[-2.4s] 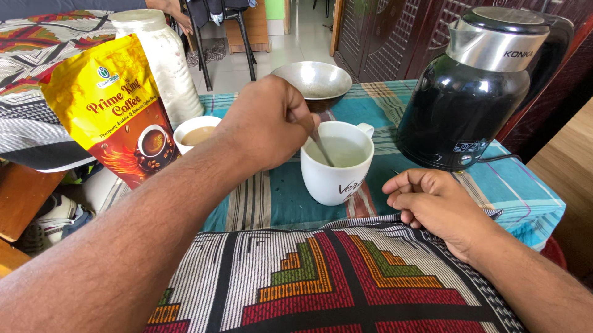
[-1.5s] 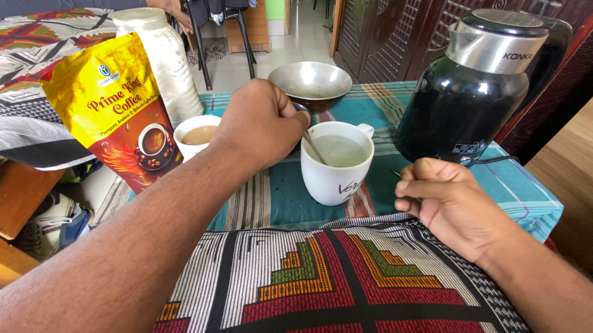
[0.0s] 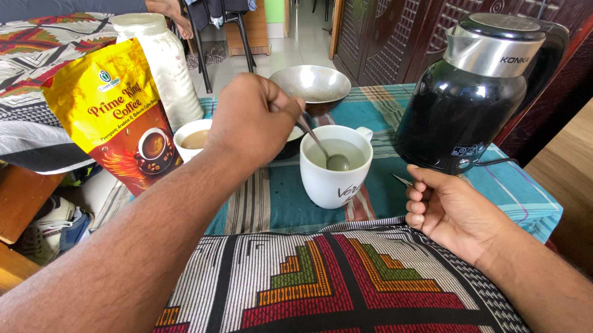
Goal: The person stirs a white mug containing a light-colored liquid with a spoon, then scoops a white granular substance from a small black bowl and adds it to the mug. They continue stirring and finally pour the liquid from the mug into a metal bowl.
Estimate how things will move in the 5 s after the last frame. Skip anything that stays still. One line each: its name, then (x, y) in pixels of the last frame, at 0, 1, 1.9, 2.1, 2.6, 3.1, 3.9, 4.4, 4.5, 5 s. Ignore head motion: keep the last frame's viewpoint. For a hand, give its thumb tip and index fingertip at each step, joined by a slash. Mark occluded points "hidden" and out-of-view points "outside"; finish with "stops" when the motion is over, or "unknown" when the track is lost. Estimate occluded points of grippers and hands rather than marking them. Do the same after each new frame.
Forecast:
metal spoon: (317, 141) (305, 130) (312, 131) (311, 131) (316, 122) (315, 133) (319, 144) (318, 154) (315, 153) (319, 163)
left hand: (298, 106)/(282, 125) (287, 88)/(275, 107) (309, 87)/(295, 106) (311, 87)/(297, 103) (316, 65)/(300, 80) (319, 86)/(304, 98) (310, 115)/(293, 135) (309, 146)/(302, 146) (306, 143)/(303, 140) (307, 155)/(308, 149)

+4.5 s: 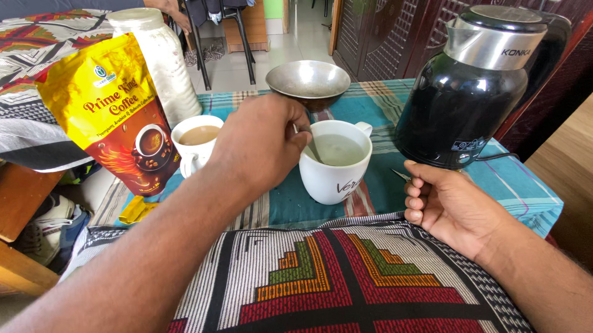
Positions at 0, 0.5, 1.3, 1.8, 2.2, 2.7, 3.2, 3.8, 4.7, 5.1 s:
metal spoon: (313, 148) (317, 158) (313, 140) (308, 146) (309, 150) (309, 152) (313, 154) (315, 134) (314, 130) (314, 129)
left hand: (305, 138)/(301, 135) (306, 151)/(306, 145) (301, 134)/(301, 124) (292, 141)/(290, 141) (292, 142)/(287, 144) (294, 138)/(291, 137) (302, 148)/(299, 145) (301, 111)/(291, 121) (300, 128)/(292, 136) (293, 110)/(285, 123)
right hand: (407, 164)/(422, 181) (406, 165)/(421, 184) (417, 163)/(420, 177) (420, 165)/(414, 184) (425, 167)/(413, 166) (446, 137)/(416, 153) (450, 141)/(417, 158) (445, 145)/(410, 161) (431, 150)/(407, 165) (430, 151)/(406, 166)

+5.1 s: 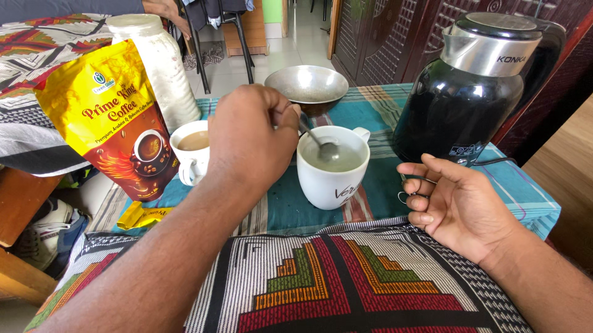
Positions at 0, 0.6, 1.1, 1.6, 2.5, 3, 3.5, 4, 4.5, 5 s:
metal spoon: (311, 135) (309, 147) (311, 143) (317, 147) (313, 160) (317, 163) (320, 165) (323, 168) hidden hidden
left hand: (291, 117)/(283, 129) (292, 130)/(285, 139) (296, 124)/(286, 138) (302, 129)/(294, 139) (304, 145)/(291, 157) (301, 140)/(291, 148) (305, 138)/(289, 148) (304, 145)/(292, 156) (303, 136)/(286, 144) (308, 136)/(291, 147)

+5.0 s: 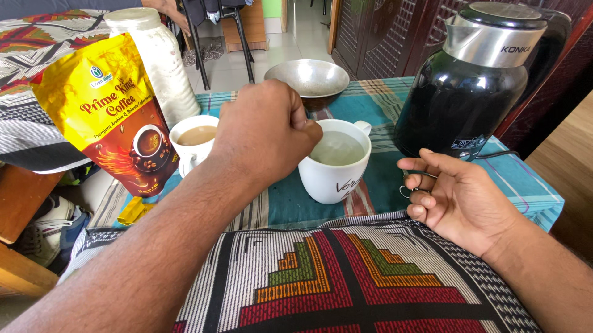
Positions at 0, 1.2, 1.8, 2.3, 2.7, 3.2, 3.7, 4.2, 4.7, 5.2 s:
left hand: (309, 130)/(292, 140) (313, 131)/(298, 145) (315, 140)/(296, 152) (317, 143)/(301, 153) (301, 129)/(291, 138) (301, 131)/(288, 141) (299, 131)/(288, 137) (303, 136)/(287, 145) (301, 134)/(292, 139) (306, 138)/(287, 147)

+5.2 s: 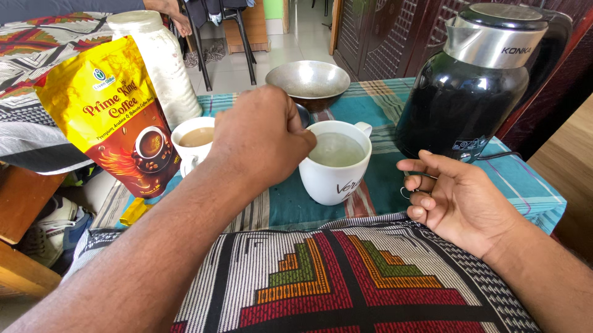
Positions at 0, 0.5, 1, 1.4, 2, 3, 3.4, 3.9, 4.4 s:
metal spoon: hidden hidden (311, 154) (314, 148) hidden (302, 111) (292, 109) (285, 137) (278, 131)
left hand: (306, 140)/(287, 149) (308, 140)/(288, 149) (310, 138)/(290, 150) (305, 120)/(290, 127) (309, 140)/(285, 148) (285, 99)/(268, 103) (267, 131)/(256, 134) (261, 160)/(254, 160) (251, 153)/(245, 153)

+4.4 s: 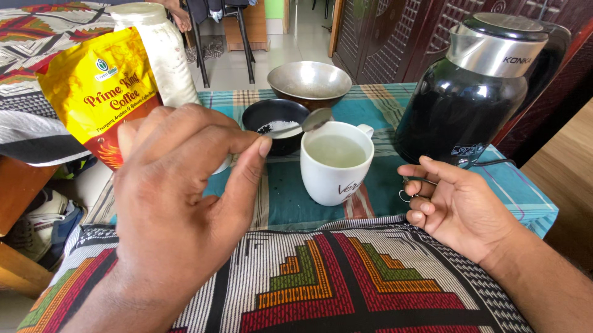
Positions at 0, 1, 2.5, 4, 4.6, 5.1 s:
metal spoon: (289, 130) (286, 141) (210, 165) (105, 275) stops
large white mug with black lettering: (337, 164) (337, 164) (332, 166) (349, 152) (360, 143) (347, 140)
metal bowl: (309, 85) (309, 85) (309, 85) (309, 85) (309, 85) (240, 65)
left hand: (261, 151)/(255, 151) (261, 146)/(251, 147) (154, 165)/(160, 172) (202, 162)/(187, 160) (251, 81)/(216, 62) (185, 61)/(174, 71)
right hand: (427, 159)/(406, 174) (425, 159)/(406, 175) (334, 189)/(353, 145) (343, 182)/(351, 135) (342, 186)/(359, 126) (326, 202)/(343, 122)

